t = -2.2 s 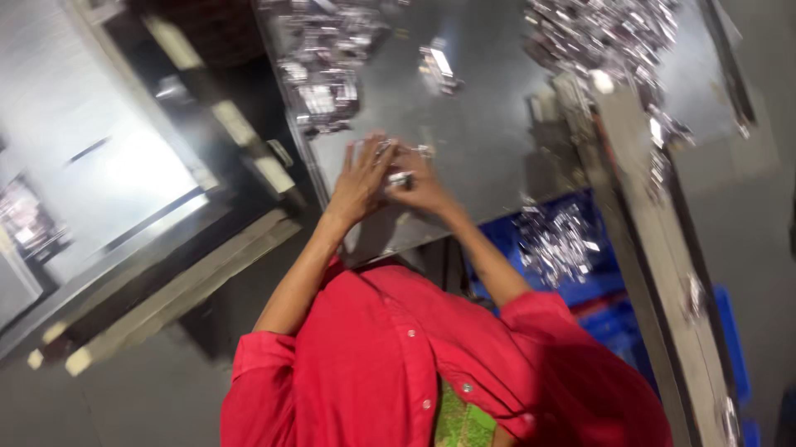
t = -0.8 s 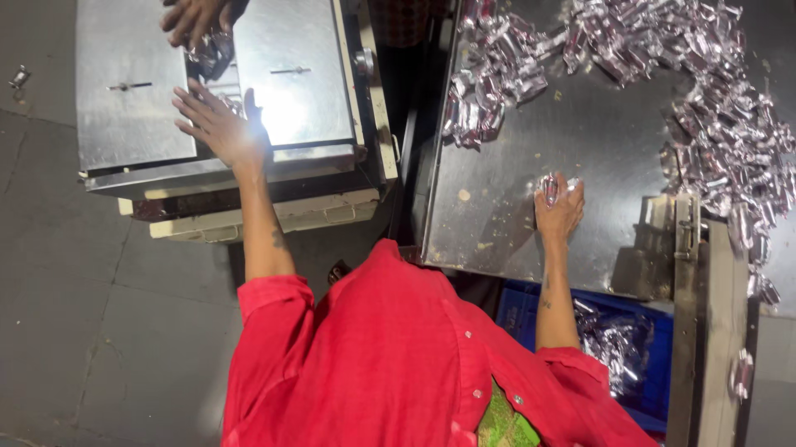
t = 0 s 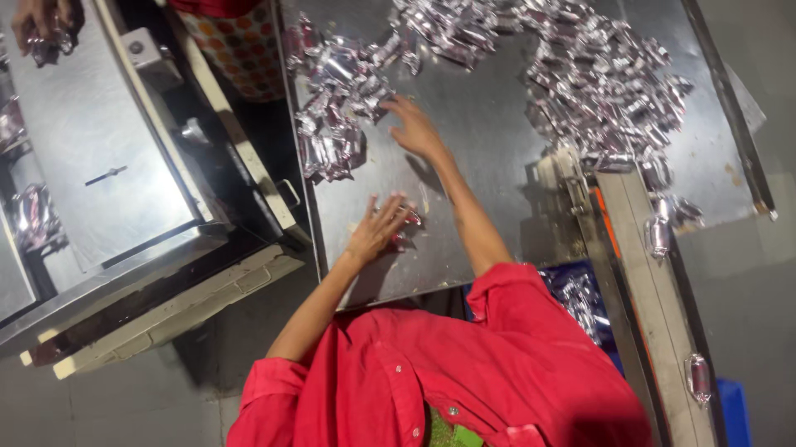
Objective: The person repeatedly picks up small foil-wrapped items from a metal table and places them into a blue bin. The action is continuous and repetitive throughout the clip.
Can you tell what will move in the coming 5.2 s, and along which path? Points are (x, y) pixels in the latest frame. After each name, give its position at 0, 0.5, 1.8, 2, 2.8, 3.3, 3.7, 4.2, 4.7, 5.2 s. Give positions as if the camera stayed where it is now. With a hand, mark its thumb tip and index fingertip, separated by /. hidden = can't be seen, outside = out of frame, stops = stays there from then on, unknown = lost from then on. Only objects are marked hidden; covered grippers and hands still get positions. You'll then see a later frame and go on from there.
bunch of silver foil packets: (404, 223) (376, 225) (385, 218) (365, 219) (340, 237) (55, 275) (41, 215) hidden hidden hidden
bunch of silver foil packets: hidden hidden hidden hidden (458, 137) (407, 135) (477, 178) (480, 211) (490, 233) (458, 163)
bunch of silver foil packets: hidden hidden hidden hidden hidden (367, 204) (367, 204) (351, 206) (314, 158) (344, 183)
left hand: (401, 234)/(415, 196) (385, 241)/(395, 209) (373, 245)/(363, 191) (404, 244)/(398, 207) (350, 253)/(334, 208) (98, 251)/outside (69, 193)/outside (368, 222)/(355, 193) (329, 172)/(301, 141) (355, 212)/(349, 172)
right hand: (385, 127)/(374, 94) (370, 141)/(362, 88) (386, 232)/(393, 208) (435, 198)/(444, 174) (475, 98)/(508, 70) (411, 150)/(414, 123) (465, 192)/(481, 174) (476, 237)/(490, 226) (556, 326)/(582, 312) (454, 176)/(466, 147)

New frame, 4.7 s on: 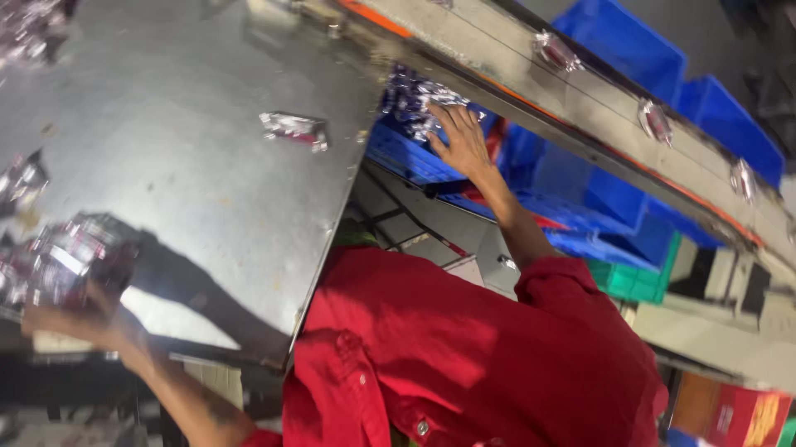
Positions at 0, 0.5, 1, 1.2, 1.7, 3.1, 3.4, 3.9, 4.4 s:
bunch of silver foil packets: (295, 129) (177, 112) (106, 170) (165, 149) (180, 147) outside outside outside hidden
bunch of silver foil packets: (68, 276) (127, 264) (87, 379) outside outside outside hidden hidden hidden
bunch of silver foil packets: hidden hidden hidden hidden hidden (27, 188) (164, 146) (198, 125) (220, 209)
left hand: (99, 271)/(27, 286) (176, 268)/(108, 259) (142, 388)/(67, 412) outside outside outside outside outside (236, 232)/(179, 214)
right hand: (424, 136)/(427, 104) (190, 135)/(153, 96) (100, 204)/(78, 167) (154, 175)/(133, 139) (175, 175)/(151, 125) (46, 218)/outside (177, 174)/(130, 132) (200, 148)/(171, 91) (201, 136)/(150, 71)

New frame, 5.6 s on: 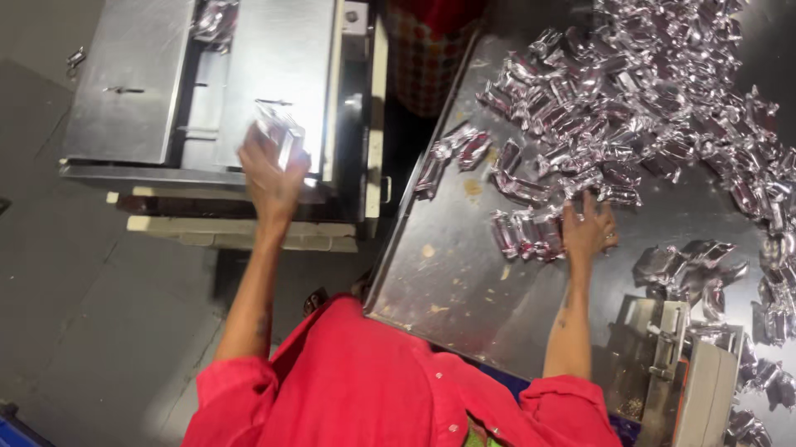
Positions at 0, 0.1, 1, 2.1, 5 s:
bunch of silver foil packets: (281, 132) (218, 110) (213, 121) hidden hidden
bunch of silver and red foil packets: (537, 233) (524, 238) (523, 299) (550, 325) (539, 332)
bunch of silver foil packets: hidden hidden (436, 213) (235, 118) hidden
left hand: (303, 159)/(252, 125) (256, 131)/(192, 104) (411, 255)/(424, 217) (254, 121)/(236, 114) (285, 118)/(255, 92)
right hand: (565, 201)/(588, 188) (544, 210)/(563, 198) (505, 298)/(531, 283) (535, 325)/(560, 316) (521, 329)/(550, 321)

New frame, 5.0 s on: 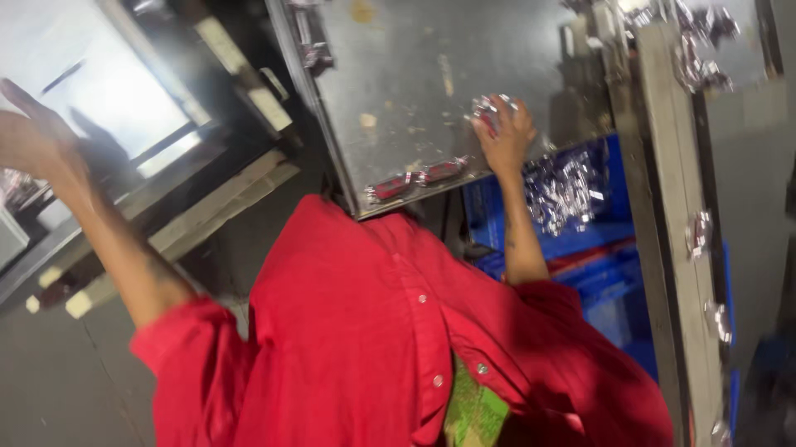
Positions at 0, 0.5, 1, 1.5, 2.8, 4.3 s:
bunch of silver and red foil packets: (491, 114) (484, 121) (511, 125) (511, 125) (451, 119) outside
silver and red foil packet: (389, 189) (393, 186) (393, 162) hidden hidden hidden
bunch of silver foil packets: hidden (318, 41) (318, 41) (269, 38) outside hidden
left hand: (67, 78)/outside (395, 176)/(385, 156) (385, 174)/(378, 148) (263, 32)/(249, 5) outside outside
right hand: (475, 124)/(494, 97) (452, 148)/(473, 108) (440, 182)/(440, 148) (569, 224)/(600, 209) (441, 131)/(458, 98) (413, 16)/outside

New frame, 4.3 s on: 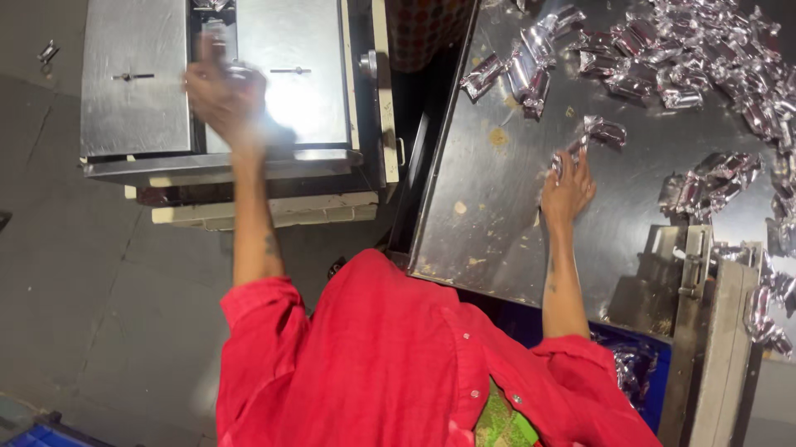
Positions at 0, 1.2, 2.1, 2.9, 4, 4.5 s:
bunch of silver and red foil packets: (570, 155) (575, 279) (594, 277) (587, 267) (527, 228) (518, 221)
bunch of silver foil packets: hidden (559, 186) (382, 96) (249, 97) hidden hidden
left hand: (255, 75)/(217, 49) (553, 197)/(569, 165) (390, 124)/(386, 82) (385, 126)/(365, 91) (528, 259)/(519, 217) (522, 253)/(518, 210)
right hand: (549, 173)/(561, 150) (543, 279)/(565, 264) (568, 278)/(583, 269) (567, 260)/(588, 251) unknown

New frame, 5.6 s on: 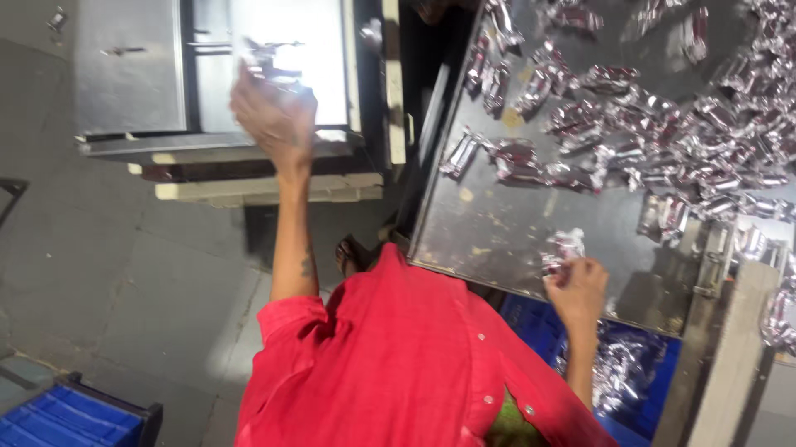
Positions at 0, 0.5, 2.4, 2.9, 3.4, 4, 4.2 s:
bunch of silver and red foil packets: (276, 72) (209, 59) hidden hidden hidden hidden hidden
bunch of silver and red foil packets: (563, 255) (571, 242) (568, 242) (555, 242) (521, 295) (522, 264) (532, 270)
left hand: (313, 93)/(259, 67) (338, 82)/(297, 46) (294, 73)/(263, 43) (518, 241)/(532, 216) (484, 226)/(510, 193) (497, 284)/(542, 249) (507, 286)/(550, 265)
right hand: (551, 279)/(569, 258) (551, 253)/(591, 237) (544, 252)/(591, 235) (528, 254)/(571, 229) (548, 319)/(563, 312) (661, 243)/(704, 226) (657, 205)/(706, 186)

